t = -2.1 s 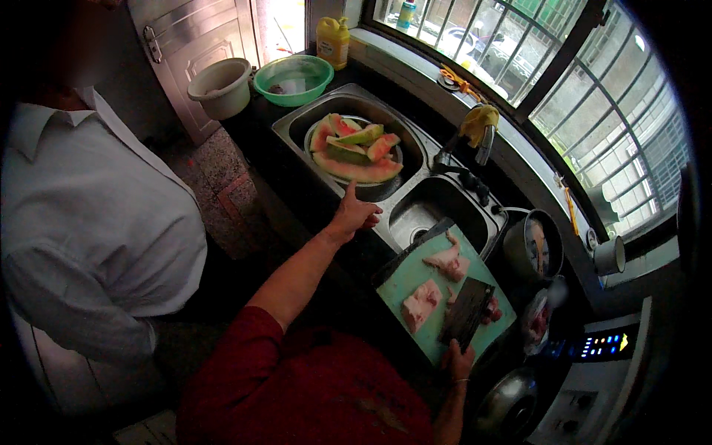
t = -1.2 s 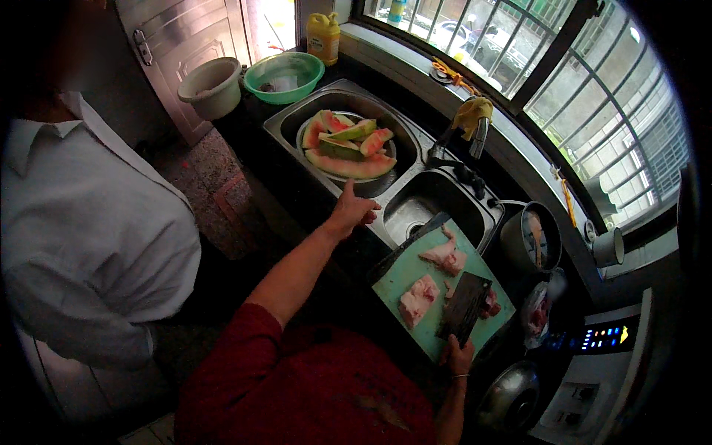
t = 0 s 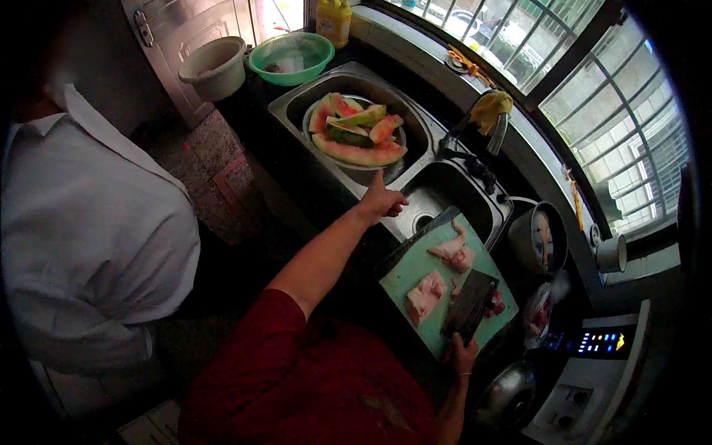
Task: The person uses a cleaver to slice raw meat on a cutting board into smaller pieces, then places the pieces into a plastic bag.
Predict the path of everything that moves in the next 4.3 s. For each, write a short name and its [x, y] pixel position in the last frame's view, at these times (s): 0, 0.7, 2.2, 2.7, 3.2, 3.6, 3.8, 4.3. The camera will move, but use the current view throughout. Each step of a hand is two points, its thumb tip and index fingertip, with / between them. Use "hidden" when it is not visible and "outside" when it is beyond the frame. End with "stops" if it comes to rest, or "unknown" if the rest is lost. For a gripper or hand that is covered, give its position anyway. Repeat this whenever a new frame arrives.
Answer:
dark metal cleaver: [469, 306] [471, 307] [466, 308] [464, 308] [457, 300] [461, 301] [442, 322] [446, 310]
left hand: [403, 198]/[380, 171] [398, 202]/[369, 176] [404, 230]/[395, 198] [395, 264]/[387, 233] [396, 282]/[386, 250] [398, 295]/[382, 265] [382, 296]/[372, 272] [417, 304]/[418, 295]
right hand: [457, 333]/[456, 337] [457, 335]/[458, 338] [454, 337]/[453, 339] [451, 338]/[451, 334] [448, 330]/[447, 323] [450, 332]/[449, 322] [443, 333]/[443, 327] [443, 344]/[443, 337]

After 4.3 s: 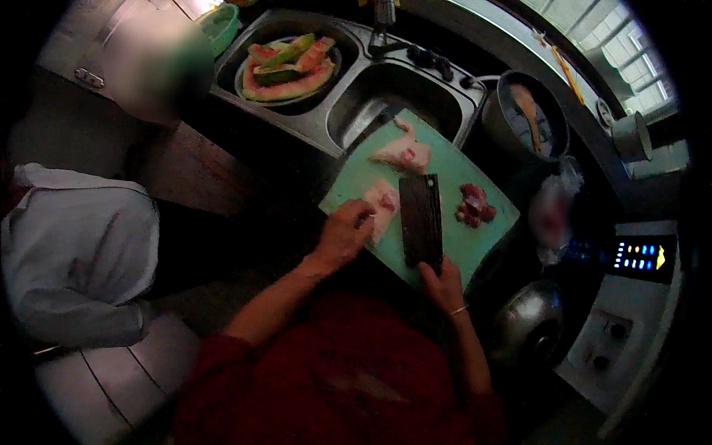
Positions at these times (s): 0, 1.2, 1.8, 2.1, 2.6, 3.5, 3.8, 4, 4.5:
dark metal cleaver: [421, 222] [405, 219] [387, 185] [410, 211] [403, 225] [391, 222] [396, 199] [409, 217] [412, 228]
left hand: [371, 220]/[372, 210] [375, 208]/[378, 199] [374, 209]/[379, 202] [367, 209]/[371, 200] [369, 210]/[371, 204] [362, 212]/[363, 206] [359, 213]/[360, 206] [357, 211]/[359, 202] [371, 205]/[377, 189]
right hand: [423, 265]/[425, 257] [417, 265]/[425, 262] [404, 231]/[411, 229] [421, 255]/[427, 251] [413, 270]/[423, 270] [403, 265]/[411, 266] [407, 239]/[411, 237] [417, 261]/[422, 261] [417, 273]/[424, 271]

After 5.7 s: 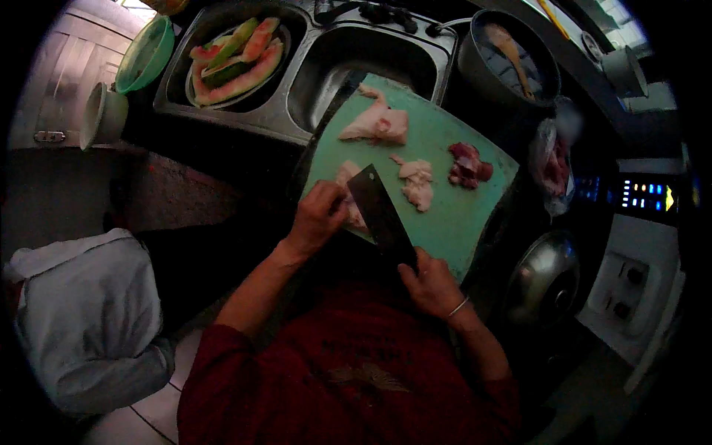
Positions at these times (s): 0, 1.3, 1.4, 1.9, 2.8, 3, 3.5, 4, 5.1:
dark metal cleaver: [380, 215] [378, 195] [375, 197] [371, 203] [361, 201] [355, 179] [369, 194] [355, 211] [360, 209]
rectangular slab of pale fatty meat: [350, 196] [340, 197] [338, 199] [340, 205] [330, 212] [332, 207] [336, 196] [353, 188] [349, 178]
left hand: [343, 202]/[343, 195] [329, 192]/[328, 193] [329, 193]/[328, 193] [340, 193]/[335, 188] [336, 189]/[331, 185] [345, 196]/[340, 191] [325, 187]/[323, 186] [331, 191]/[326, 188] [285, 167]/[289, 160]
right hand: [401, 266]/[414, 259] [397, 242]/[406, 238] [396, 250]/[407, 245] [393, 254]/[401, 246] [386, 244]/[396, 241] [377, 224]/[386, 216] [388, 247]/[398, 237] [372, 262]/[383, 252] [383, 264]/[394, 251]

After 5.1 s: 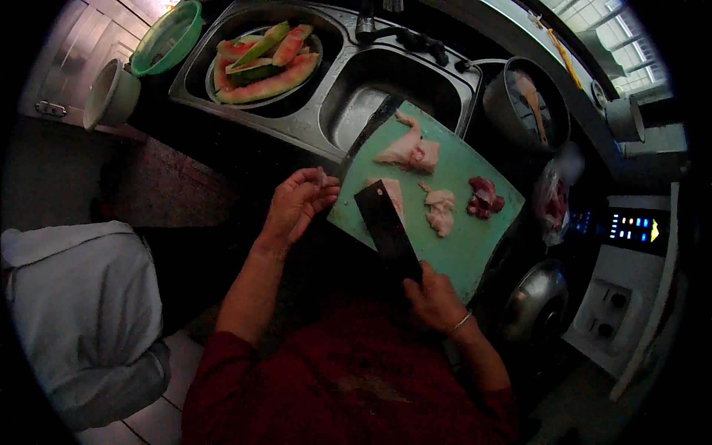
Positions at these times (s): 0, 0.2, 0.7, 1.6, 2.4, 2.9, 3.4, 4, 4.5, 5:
dark metal cleaver: [387, 230] [402, 234] [494, 252] [473, 233] [439, 224] [440, 227] [438, 224] [408, 222] [403, 212] [409, 219]
rectangular slab of pale fatty meat: [388, 196] [388, 196] [388, 196] [388, 208] [407, 205] [415, 217] [384, 205] [403, 203] hidden hidden
left hand: [318, 182]/[323, 174] [328, 179]/[335, 173] [442, 188]/[444, 175] [382, 234]/[376, 209] [377, 198]/[391, 186] [404, 212]/[400, 188] [377, 197]/[366, 193] [393, 221]/[401, 201] [394, 225]/[407, 206] [400, 231]/[407, 212]
right hand: [406, 283]/[415, 272] [417, 287]/[424, 275] [482, 302]/[486, 293] [471, 285]/[479, 273] [448, 268]/[454, 263] [448, 271]/[455, 267] [444, 269]/[453, 267] [430, 273]/[432, 263] [428, 263]/[431, 257] [437, 270]/[438, 265]

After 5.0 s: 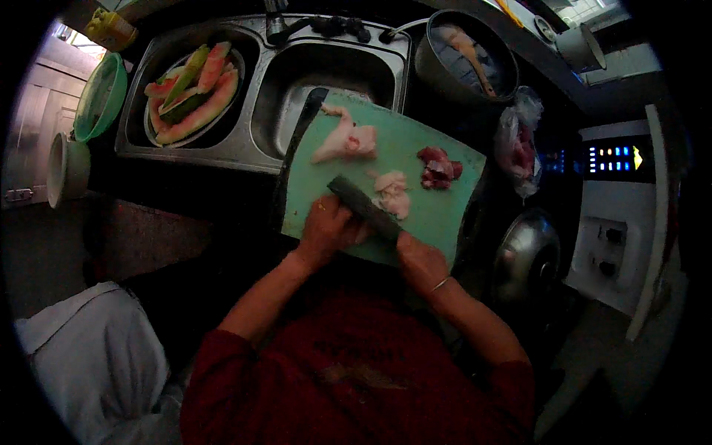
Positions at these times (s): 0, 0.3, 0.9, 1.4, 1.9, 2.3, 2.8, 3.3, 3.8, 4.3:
dark metal cleaver: [365, 208] [349, 188] [354, 181] [387, 191] [373, 212] [360, 202] [351, 178] [364, 177] [388, 191] [356, 184]
left hand: [357, 223]/[358, 203] [363, 226]/[364, 211] [363, 218]/[358, 205] [373, 218]/[369, 202] [357, 216]/[356, 200] [359, 217]/[355, 196] [364, 213]/[361, 198] stops
right hand: [406, 252]/[406, 247] [388, 228]/[389, 222] [387, 220]/[391, 212] [417, 231]/[424, 228] [423, 252]/[418, 237] [411, 241]/[409, 237] [394, 219]/[394, 212] [398, 219]/[401, 211] [424, 234]/[427, 231] [399, 225]/[397, 217]

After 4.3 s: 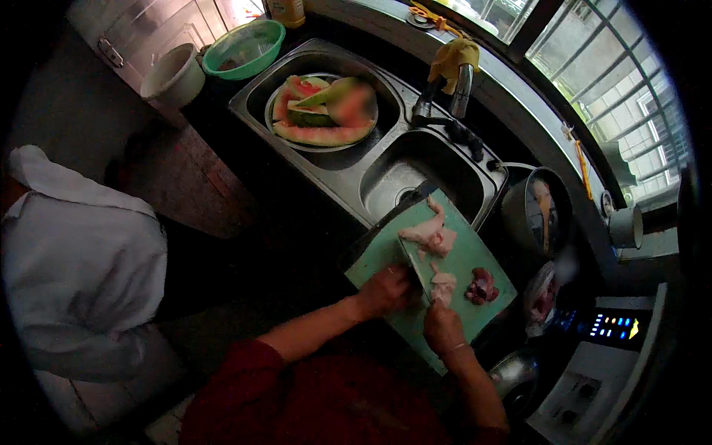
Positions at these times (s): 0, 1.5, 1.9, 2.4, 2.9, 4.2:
dark metal cleaver: [416, 269] [416, 305] [411, 284] [415, 302] [405, 268] [409, 275]
right hand: [431, 317]/[433, 310] [431, 351]/[434, 350] [428, 330]/[429, 325] [430, 343]/[430, 342] [420, 319]/[422, 317] [426, 324]/[429, 321]

